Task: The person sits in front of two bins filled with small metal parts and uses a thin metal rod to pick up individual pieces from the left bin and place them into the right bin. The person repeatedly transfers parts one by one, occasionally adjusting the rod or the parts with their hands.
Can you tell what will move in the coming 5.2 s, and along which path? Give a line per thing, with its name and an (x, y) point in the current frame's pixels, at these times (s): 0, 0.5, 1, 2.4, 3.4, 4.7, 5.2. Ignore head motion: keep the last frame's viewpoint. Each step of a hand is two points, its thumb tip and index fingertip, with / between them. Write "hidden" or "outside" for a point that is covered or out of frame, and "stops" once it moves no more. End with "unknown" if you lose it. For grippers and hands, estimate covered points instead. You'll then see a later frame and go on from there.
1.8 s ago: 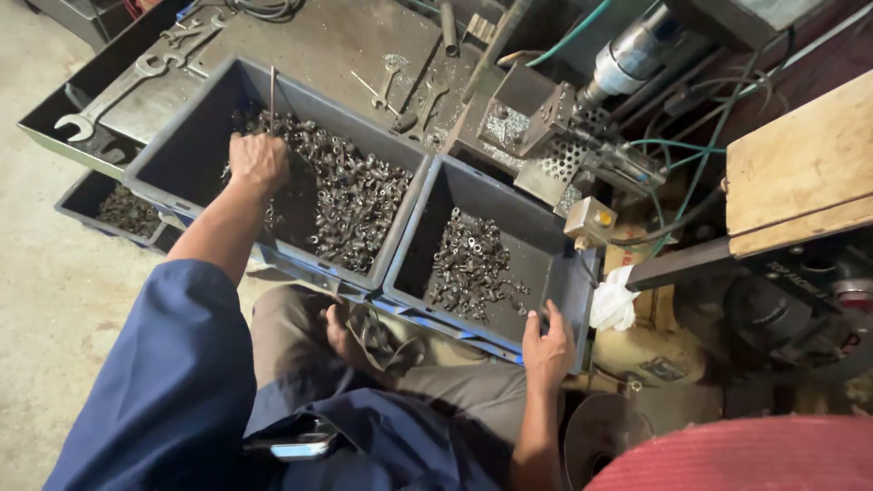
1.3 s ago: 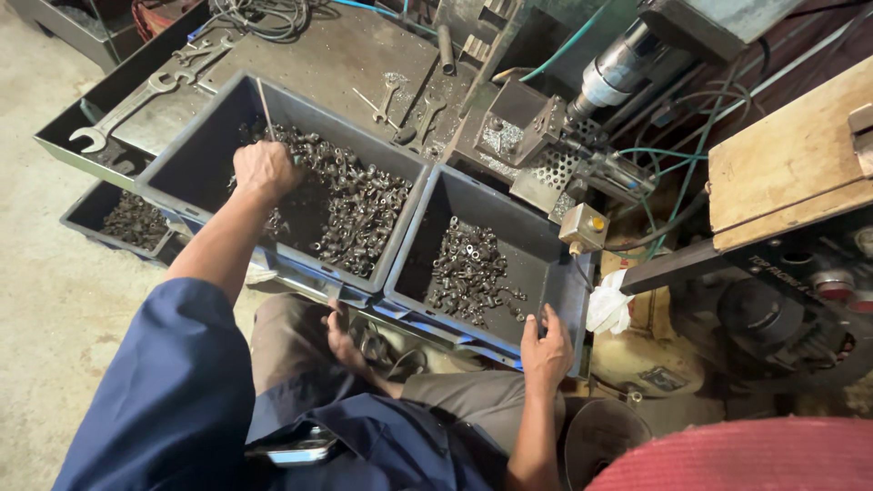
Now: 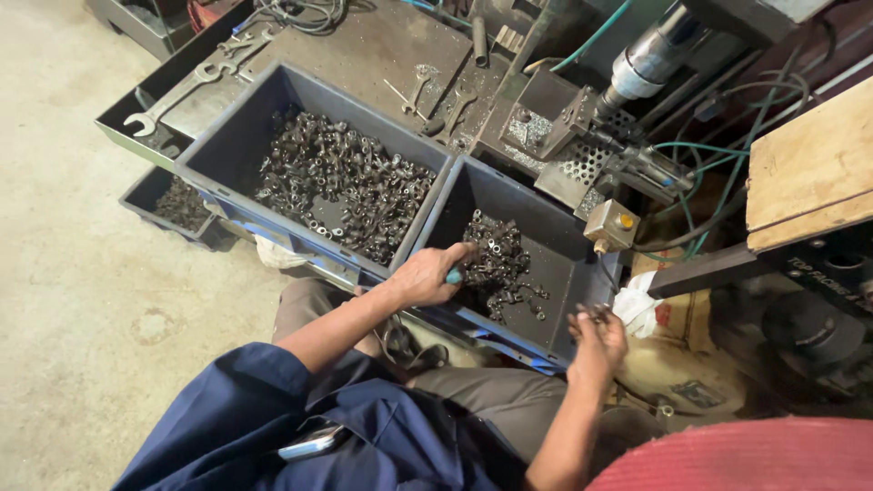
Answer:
thin metal rod with blue handle: (464, 265) (566, 140) (605, 138) (472, 239) (325, 117) (285, 117) (355, 149)
small metal rocker part: (592, 312) (580, 314) (572, 310) (592, 155) hidden hidden hidden
left hand: (456, 279)/(474, 246) (554, 145)/(556, 136) (589, 123)/(582, 124) (461, 249)/(477, 233) (315, 149)/(316, 151) (290, 145)/(289, 150) (362, 199)/(360, 180)
right hand: (582, 313)/(595, 305) (568, 317)/(585, 315) (573, 320)/(578, 317) (592, 152)/(601, 142) (569, 318)/(597, 305) (570, 321)/(586, 311) (528, 303)/(540, 286)

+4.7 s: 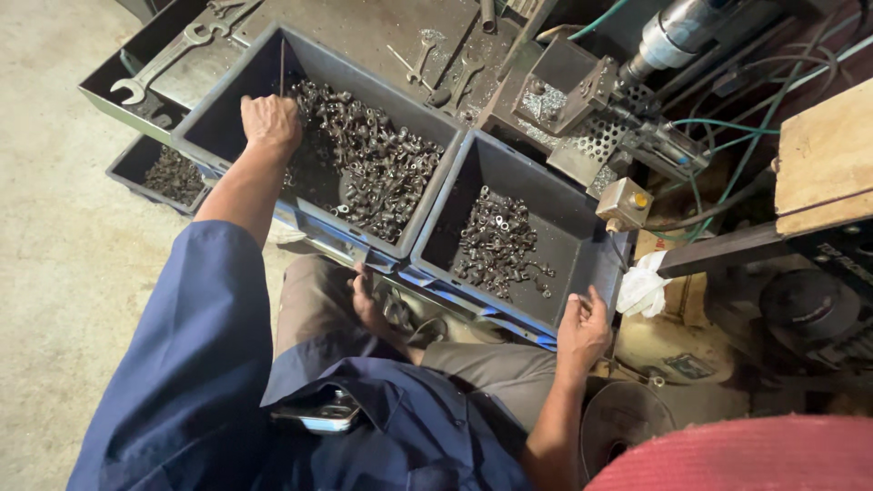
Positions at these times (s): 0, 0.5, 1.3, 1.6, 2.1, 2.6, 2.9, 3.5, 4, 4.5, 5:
thin metal rod with blue handle: (282, 85) (360, 121) (533, 245) (504, 231) (509, 176) (614, 110) (546, 101) hidden hidden hidden (278, 107)
small metal rocker part: hidden hidden (496, 296) (527, 298) (609, 293) (591, 289) (592, 286) (604, 136) (601, 119) hidden hidden
left hand: (288, 115)/(288, 120) (367, 174)/(365, 154) (490, 288)/(508, 279) (461, 267)/(496, 238) (508, 181)/(516, 170) (594, 94)/(590, 94) (564, 112)/(558, 102) (266, 143)/(264, 149) (278, 167)/(272, 166) (274, 156)/(270, 158) (296, 149)/(287, 137)
right hand: (575, 298)/(590, 288) (534, 280)/(546, 264) (510, 291)/(499, 277) (542, 293)/(538, 280) (602, 299)/(613, 297) (587, 300)/(595, 298) (589, 299)/(599, 296) (612, 134)/(615, 129) (611, 107)/(618, 98) (616, 209)/(642, 192) (532, 265)/(546, 245)

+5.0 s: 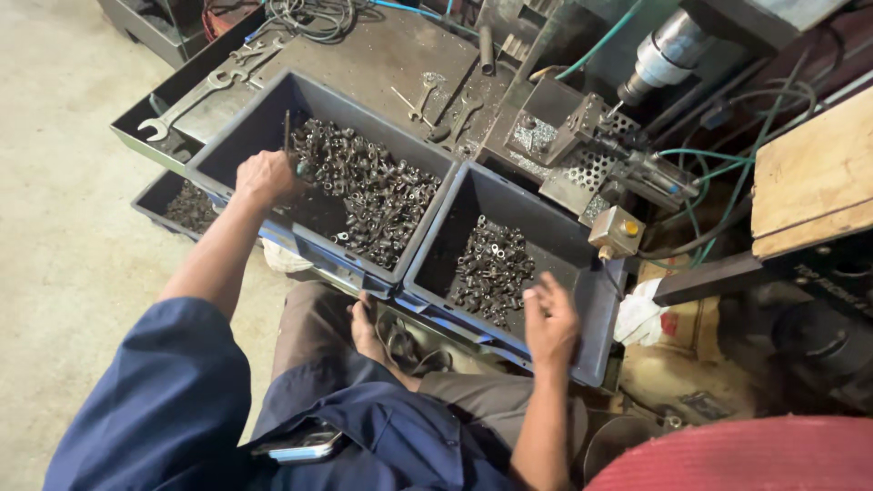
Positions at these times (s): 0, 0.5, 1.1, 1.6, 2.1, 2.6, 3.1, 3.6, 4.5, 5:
thin metal rod with blue handle: (288, 142) (451, 278) (489, 259) (463, 291) (461, 295) (471, 255) (590, 132) (615, 140) (475, 215) (468, 238)
small metal rocker part: hidden (479, 286) (565, 305) (616, 334) (621, 333) (607, 318) (600, 319) (595, 320) (600, 308) (596, 164)
left hand: (303, 180)/(295, 170) (473, 284)/(474, 281) (470, 295)/(487, 260) (453, 304)/(476, 271) (451, 305)/(474, 278) (470, 260)/(483, 249) (570, 129)/(573, 121) (593, 128)/(592, 128) (474, 221)/(483, 214) (463, 244)/(476, 231)
right hand: (529, 292)/(543, 273) (480, 293)/(494, 270) (560, 312)/(569, 303) (607, 339)/(626, 335) (621, 340)/(630, 342) (605, 328)/(614, 329) (597, 328)/(606, 327) (594, 331)/(602, 330) (601, 309)/(607, 309) (605, 157)/(609, 156)

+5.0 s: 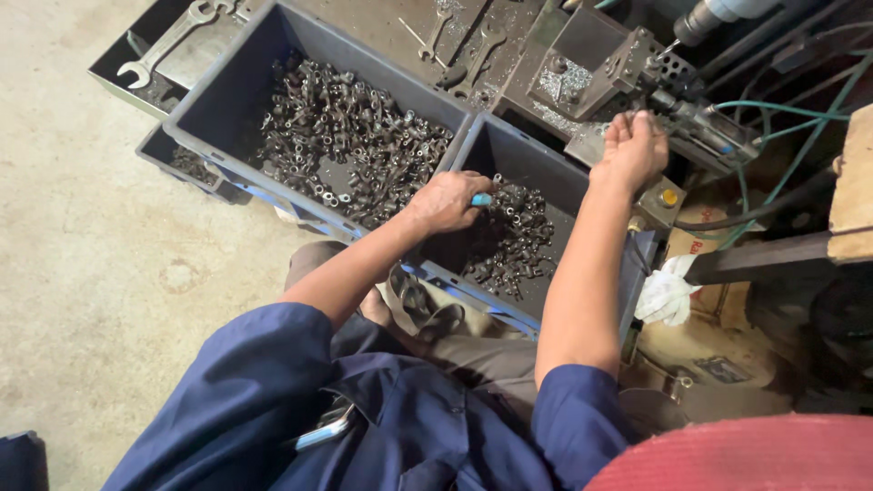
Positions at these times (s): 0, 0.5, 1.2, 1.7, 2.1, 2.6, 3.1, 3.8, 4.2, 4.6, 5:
thin metal rod with blue handle: (482, 200) (482, 202) (482, 197) (361, 107) hidden hidden hidden (316, 107) (332, 103) (354, 97) (522, 223)
small metal rocker part: (634, 115) (638, 95) hidden hidden hidden hidden hidden hidden hidden hidden hidden
left hand: (476, 207)/(491, 192) (478, 206)/(494, 192) (476, 208)/(493, 189) (358, 119)/(364, 94) (319, 135)/(314, 140) (316, 126)/(311, 136) (315, 127)/(308, 137) (320, 128)/(314, 112) (313, 121)/(311, 129) (361, 140)/(368, 122) (500, 268)/(502, 256)
right hand: (645, 107)/(651, 105) (652, 78)/(654, 76) (640, 200)/(661, 184) (592, 290)/(618, 278) (589, 292)/(610, 280) (588, 292)/(606, 281) (586, 294)/(604, 283) (583, 291)/(600, 281) (582, 289)/(600, 278) (567, 281)/(583, 268) (499, 278)/(510, 256)

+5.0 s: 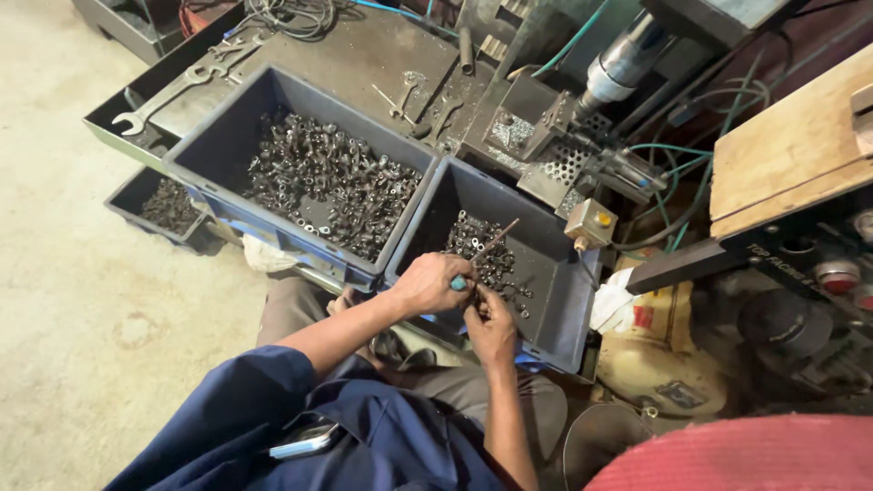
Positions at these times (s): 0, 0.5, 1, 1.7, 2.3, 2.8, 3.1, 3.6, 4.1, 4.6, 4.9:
thin metal rod with blue handle: (486, 250) (464, 250) (529, 156) (507, 166) (433, 209) (429, 205) (416, 194) (361, 168) (351, 167) stops
small metal rocker part: (477, 297) (522, 305) (552, 319) (546, 312) (564, 170) (577, 151) hidden hidden hidden hidden hidden
left hand: (469, 290)/(469, 280) (452, 283)/(459, 256) (517, 164)/(528, 151) (511, 177)/(506, 175) (420, 239)/(424, 218) (419, 235)/(421, 215) (413, 223)/(411, 204) (356, 204)/(359, 181) (353, 201)/(352, 182) stops
right hand: (468, 305)/(477, 284) (514, 311)/(522, 298) (539, 317)/(551, 312) (543, 318)/(556, 306) (576, 167)/(573, 164) (588, 136)/(589, 135) (579, 180)/(595, 163) (593, 231)/(612, 217) (555, 235)/(567, 223) (502, 261)/(499, 246) (515, 247)/(516, 241)

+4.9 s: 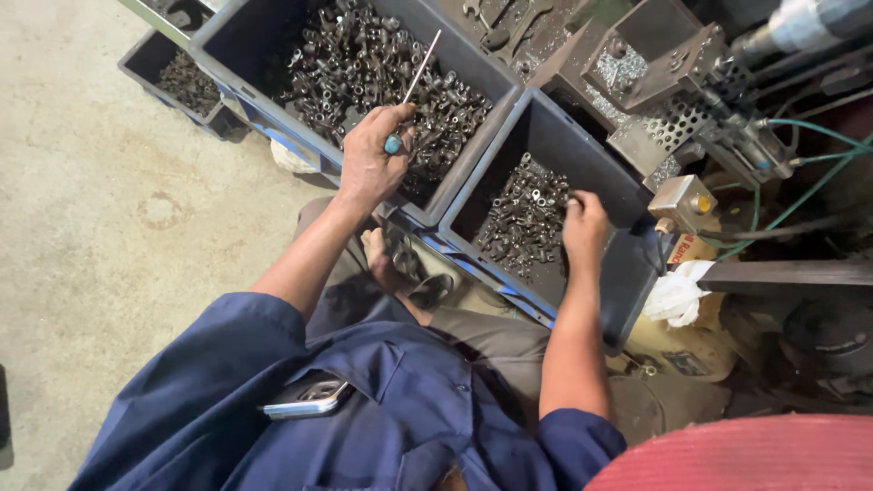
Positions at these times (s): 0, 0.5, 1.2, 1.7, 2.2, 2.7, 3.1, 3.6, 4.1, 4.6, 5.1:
thin metal rod with blue handle: (413, 87) (411, 91) (412, 91) (360, 57) (310, 20) (316, 7) (391, 77) (385, 73) stops
small metal rocker part: (570, 202) (637, 214) (644, 223) (596, 241) (553, 249) (556, 249) (638, 152) (675, 99) (673, 126) (681, 221) (684, 237)
left hand: (409, 131)/(409, 107) (406, 132)/(408, 108) (407, 132)/(409, 107) (350, 61)/(356, 51) (303, 55)/(302, 61) (313, 41)/(316, 43) (382, 134)/(390, 111) (382, 123)/(386, 102) stops
right hand: (571, 198)/(573, 192) (662, 226)/(667, 212) (674, 239)/(677, 226) (583, 246)/(614, 227) (546, 254)/(561, 238) (547, 251)/(560, 235) (657, 149)/(652, 146) (708, 72)/(679, 74) (704, 125)/(689, 121) (699, 239)/(689, 232) (713, 259)/(699, 252)

